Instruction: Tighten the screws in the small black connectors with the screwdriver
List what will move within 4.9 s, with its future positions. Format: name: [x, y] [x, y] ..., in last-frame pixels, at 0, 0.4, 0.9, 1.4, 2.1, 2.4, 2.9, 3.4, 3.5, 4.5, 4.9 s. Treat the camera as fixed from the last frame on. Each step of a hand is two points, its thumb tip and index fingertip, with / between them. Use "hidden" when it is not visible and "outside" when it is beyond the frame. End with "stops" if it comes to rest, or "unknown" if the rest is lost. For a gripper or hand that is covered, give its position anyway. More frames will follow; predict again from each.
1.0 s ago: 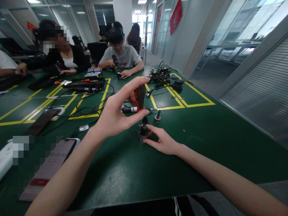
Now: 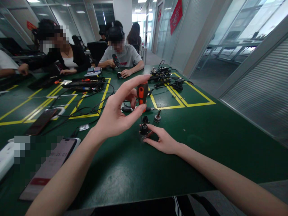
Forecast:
orange and black screwdriver: [142, 101] [142, 101] [142, 103] [145, 104] [138, 103] [137, 101] [136, 101] [136, 103] [136, 103] [138, 104] [140, 104]
left hand: [146, 109]/[152, 76] [150, 111]/[154, 83] [141, 96]/[151, 82] [153, 106]/[155, 88] [147, 100]/[148, 85] [150, 95]/[150, 92] [153, 98]/[147, 98] [141, 82]/[149, 95] [135, 79]/[148, 95] [132, 71]/[152, 101] [147, 82]/[149, 100]
right hand: [143, 140]/[139, 126] [143, 141]/[139, 127] [144, 141]/[139, 126] [144, 140]/[139, 126] [144, 140]/[139, 127] [145, 140]/[139, 126] [144, 140]/[139, 127] [144, 139]/[139, 127] [144, 139]/[139, 127] [143, 139]/[137, 133] [143, 139]/[136, 132]

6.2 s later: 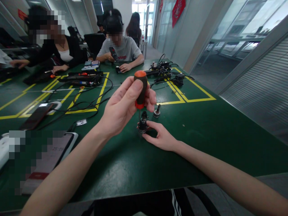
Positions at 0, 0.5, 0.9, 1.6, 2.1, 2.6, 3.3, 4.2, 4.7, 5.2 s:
orange and black screwdriver: [140, 96] [137, 95] [138, 95] [137, 95] [135, 97] [136, 96] [134, 95] [134, 95] [137, 96] [137, 98]
left hand: [149, 72]/[147, 90] [137, 70]/[154, 86] [136, 70]/[147, 88] [132, 69]/[148, 89] [150, 80]/[142, 87] [133, 62]/[145, 90] [134, 62]/[142, 90] [134, 62]/[149, 90] [136, 69]/[146, 87] [137, 62]/[148, 93]

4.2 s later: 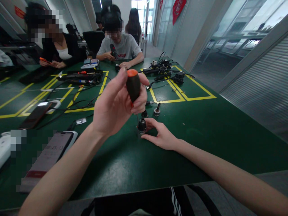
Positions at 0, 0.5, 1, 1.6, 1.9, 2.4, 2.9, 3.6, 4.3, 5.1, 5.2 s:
left hand: [134, 58]/[149, 87] [135, 66]/[146, 85] [137, 58]/[148, 91] [124, 49]/[146, 95] [145, 63]/[145, 91] [145, 61]/[145, 93] [140, 54]/[148, 96] [138, 57]/[145, 96] [141, 68]/[146, 94] [147, 77]/[142, 93] [145, 74]/[146, 90]

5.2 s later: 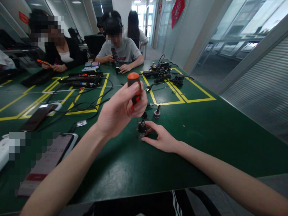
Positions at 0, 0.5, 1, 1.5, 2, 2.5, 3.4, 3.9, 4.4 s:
left hand: [145, 78]/[146, 93] [139, 72]/[143, 92] [124, 55]/[150, 94] [132, 66]/[143, 90] [128, 59]/[152, 85] [115, 45]/[152, 88] stops
right hand: [142, 139]/[138, 125] [142, 139]/[138, 125] [143, 138]/[139, 123] [147, 133]/[143, 123] [151, 136]/[143, 129] [135, 141]/[127, 115] [136, 139]/[128, 116] [135, 142]/[127, 114] [135, 144]/[126, 115]

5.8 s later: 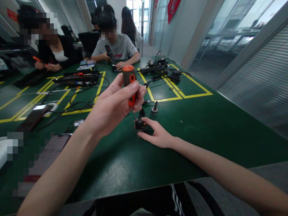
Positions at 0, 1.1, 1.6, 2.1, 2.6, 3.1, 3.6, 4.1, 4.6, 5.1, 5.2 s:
orange and black screwdriver: [131, 94] [133, 93] [132, 92] [134, 94] [136, 93] [136, 92] [137, 94] [135, 93] [130, 91] [130, 92] [128, 91]
left hand: [146, 80]/[137, 84] [127, 63]/[146, 86] [129, 59]/[150, 85] [129, 65]/[142, 83] [127, 69]/[144, 82] [129, 70]/[148, 86] [130, 72]/[147, 82] [137, 69]/[144, 84] [117, 64]/[144, 81] [123, 70]/[136, 79] [115, 63]/[140, 77]
right hand: [137, 134]/[134, 124] [138, 133]/[135, 122] [143, 128]/[141, 120] [146, 123]/[145, 126] [132, 112]/[128, 117] [130, 111]/[131, 118] [134, 129]/[131, 136] [142, 130]/[139, 120] [137, 134]/[135, 121] stops

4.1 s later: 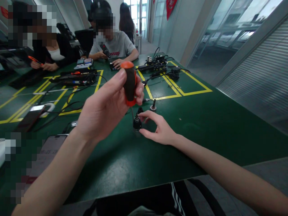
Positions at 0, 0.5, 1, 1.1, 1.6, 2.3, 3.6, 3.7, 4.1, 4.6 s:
orange and black screwdriver: [130, 91] [125, 89] [125, 89] [123, 88] [121, 89] [122, 89] [124, 91] [126, 90] [123, 86] [121, 85]
left hand: [131, 65]/[139, 81] [110, 59]/[138, 77] [118, 67]/[130, 75] [108, 59]/[135, 73] [122, 61]/[130, 77] [116, 67]/[129, 78] [127, 54]/[133, 84] [136, 59]/[133, 88] [125, 56]/[138, 89] [133, 71]/[129, 82]
right hand: [140, 129]/[137, 119] [136, 133]/[133, 120] [136, 132]/[132, 121] [136, 132]/[132, 121] [136, 131]/[132, 121] [136, 132]/[131, 122] [136, 132]/[131, 121] [136, 132]/[131, 122] [136, 132]/[131, 121] [133, 132]/[128, 122]

